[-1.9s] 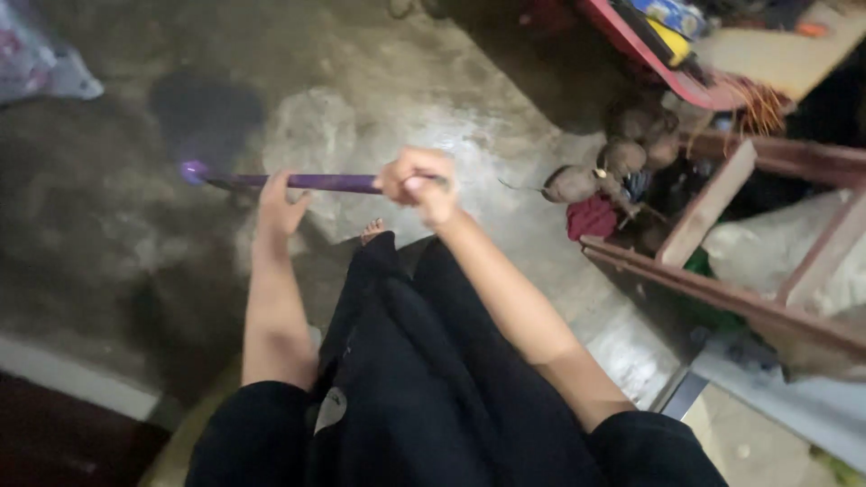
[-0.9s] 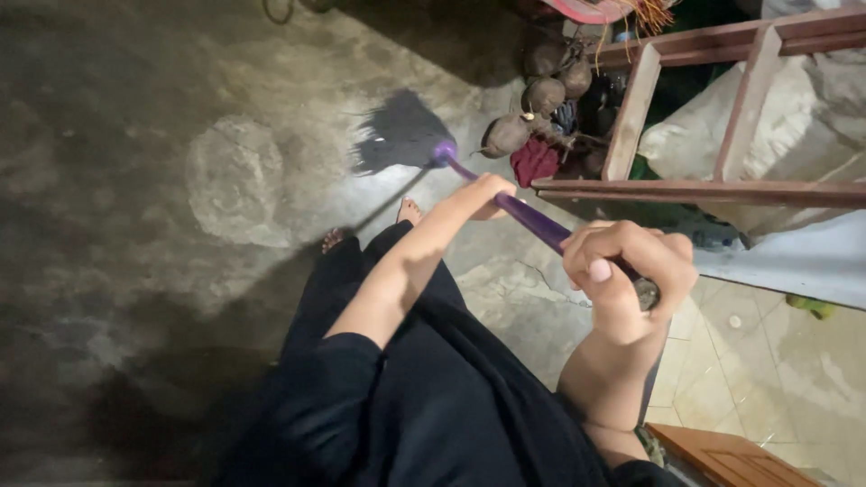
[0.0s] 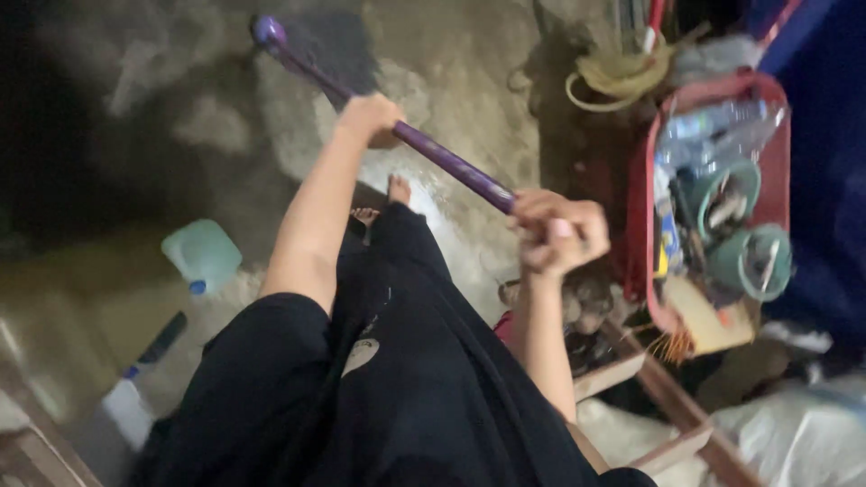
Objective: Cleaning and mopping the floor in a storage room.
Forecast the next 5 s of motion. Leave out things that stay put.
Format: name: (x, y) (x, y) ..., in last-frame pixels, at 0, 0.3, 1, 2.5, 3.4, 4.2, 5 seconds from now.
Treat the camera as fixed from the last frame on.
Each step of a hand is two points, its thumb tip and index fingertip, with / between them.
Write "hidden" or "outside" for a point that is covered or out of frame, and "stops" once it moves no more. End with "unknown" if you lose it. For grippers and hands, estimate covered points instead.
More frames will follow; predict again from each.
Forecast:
purple-handled string mop: (355, 103) (183, 48) outside (59, 182) (507, 194) (395, 281) (635, 450)
left hand: (398, 129)/(393, 129) (254, 79)/(254, 71) (56, 42)/(34, 41) (147, 172)/(131, 164) (508, 196)/(503, 191) (383, 250)/(371, 226) (594, 406)/(593, 403)
right hand: (563, 224)/(552, 221) (345, 138)/(351, 147) outside (158, 121)/(180, 126) (624, 283)/(627, 287) (525, 362)/(527, 361) outside

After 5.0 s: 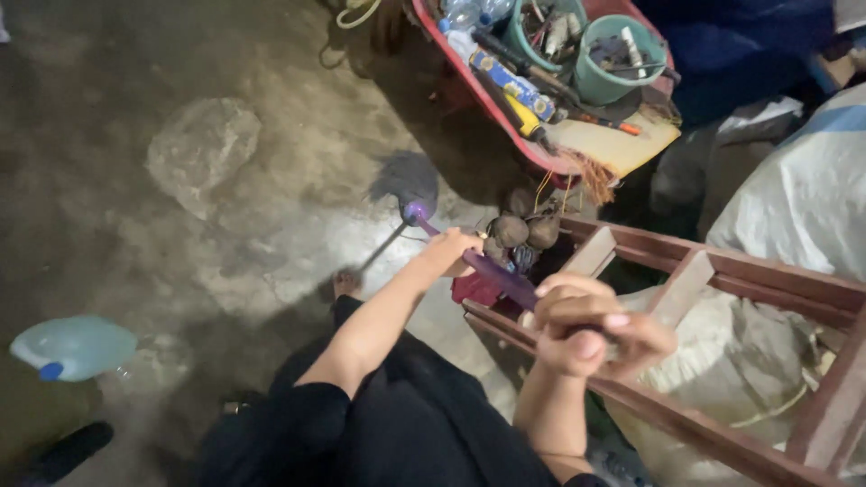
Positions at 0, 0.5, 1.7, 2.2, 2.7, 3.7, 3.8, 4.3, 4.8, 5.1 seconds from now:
purple-handled string mop: (453, 243) (325, 374) (434, 351) outside outside (444, 411) (414, 420) (450, 457) (622, 465) outside
left hand: (475, 260)/(470, 257) (359, 334)/(350, 328) (476, 326)/(470, 319) (247, 461)/(229, 464) (287, 425)/(282, 431) (487, 396)/(485, 387) (451, 397)/(454, 386) (453, 412)/(445, 411) (611, 423)/(595, 423) (554, 448)/(541, 449)
right hand: (592, 340)/(617, 313) (505, 430)/(485, 416) (725, 438)/(688, 420) outside (353, 484)/outside outside outside outside outside outside

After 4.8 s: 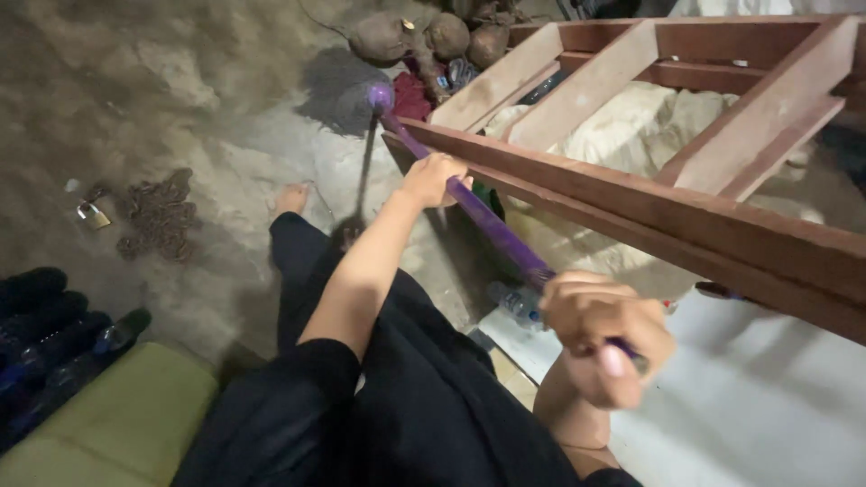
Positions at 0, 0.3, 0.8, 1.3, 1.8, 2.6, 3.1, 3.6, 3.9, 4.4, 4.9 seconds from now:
purple-handled string mop: (429, 162) (343, 207) (350, 240) (373, 316) (254, 455) (508, 423) (384, 450) outside outside outside outside
left hand: (468, 183)/(451, 185) (397, 206)/(384, 209) (399, 223)/(397, 220) (433, 277)/(420, 279) (306, 372)/(301, 377) (521, 405)/(518, 400) (398, 400)/(394, 395) (468, 417)/(471, 405) (565, 463)/(569, 458) outside outside
right hand: (600, 345)/(583, 340) (611, 298)/(579, 293) (636, 321)/(617, 326) outside outside outside outside outside outside outside outside

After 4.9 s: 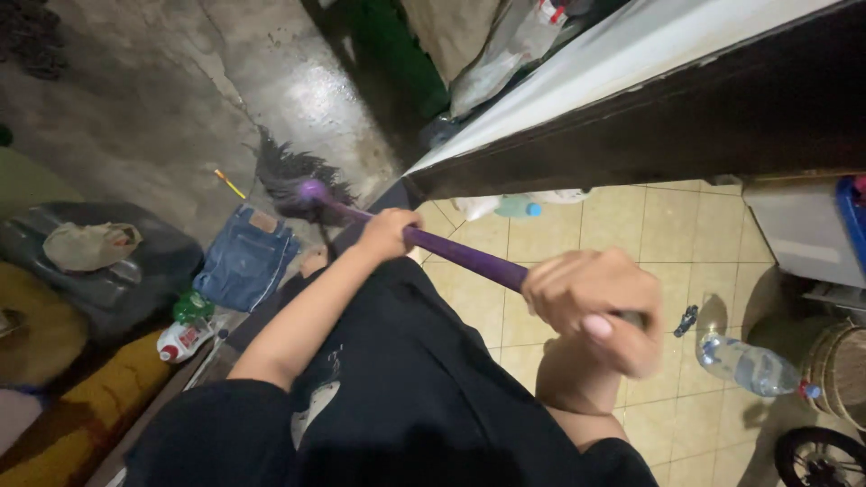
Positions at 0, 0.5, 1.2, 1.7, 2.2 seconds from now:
purple-handled string mop: (379, 225) (399, 229) (259, 285) (336, 145) (455, 69)
left hand: (416, 236)/(415, 231) (418, 225)/(419, 217) (283, 248)/(264, 229) (376, 135)/(367, 121) (479, 73)/(485, 45)
right hand: (589, 320)/(588, 332) (413, 319)/(430, 305) (225, 348)/(237, 328) (347, 123)/(375, 142) (512, 19)/(524, 29)

